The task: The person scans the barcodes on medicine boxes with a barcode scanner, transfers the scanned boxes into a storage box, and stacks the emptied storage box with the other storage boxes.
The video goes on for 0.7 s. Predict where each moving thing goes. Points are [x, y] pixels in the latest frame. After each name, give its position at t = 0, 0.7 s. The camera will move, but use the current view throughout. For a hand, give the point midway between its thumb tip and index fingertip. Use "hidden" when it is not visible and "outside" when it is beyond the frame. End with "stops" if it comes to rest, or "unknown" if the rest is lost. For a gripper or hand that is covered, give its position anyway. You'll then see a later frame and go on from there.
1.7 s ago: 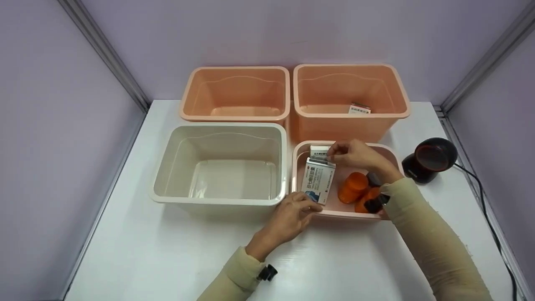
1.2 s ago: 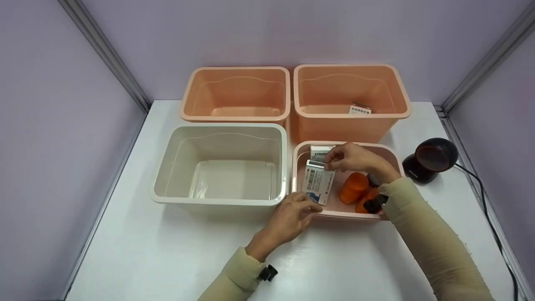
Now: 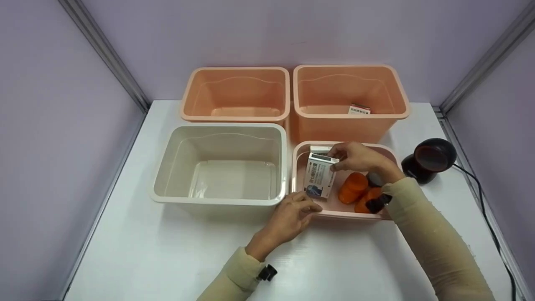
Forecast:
white medicine box with blue picture: [320, 176] [328, 163]
right hand: [329, 164] [340, 153]

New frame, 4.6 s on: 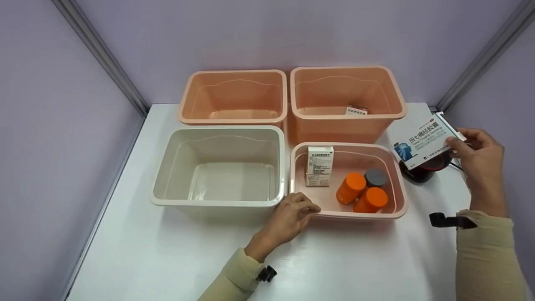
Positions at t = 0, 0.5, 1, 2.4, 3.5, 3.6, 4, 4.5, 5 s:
white medicine box with blue picture: [426, 141] [430, 149] [433, 156] [444, 165] [439, 161] [439, 160] [435, 153] [429, 146] [421, 136]
right hand: [447, 135] [451, 144] [455, 151] [467, 163] [464, 159] [463, 157] [459, 149] [450, 141] [444, 131]

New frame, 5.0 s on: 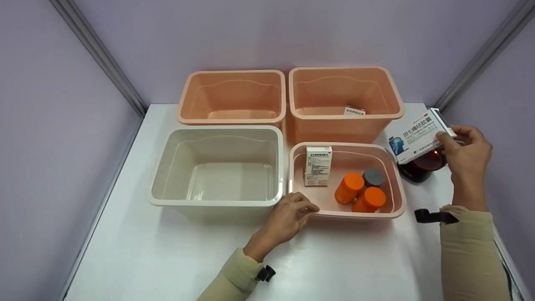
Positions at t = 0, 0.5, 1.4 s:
white medicine box with blue picture: [419, 136] [416, 126] [409, 107]
right hand: [441, 131] [438, 120] [429, 101]

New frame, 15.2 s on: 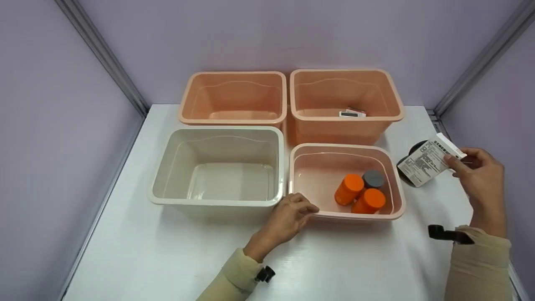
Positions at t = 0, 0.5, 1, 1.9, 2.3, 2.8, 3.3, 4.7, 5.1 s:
small white medicine box with black text: [429, 161] [427, 169] [425, 174] [426, 178] [425, 179] [422, 176] [426, 178] [421, 175] [421, 179]
right hand: [448, 154] [444, 164] [439, 170] [440, 174] stops

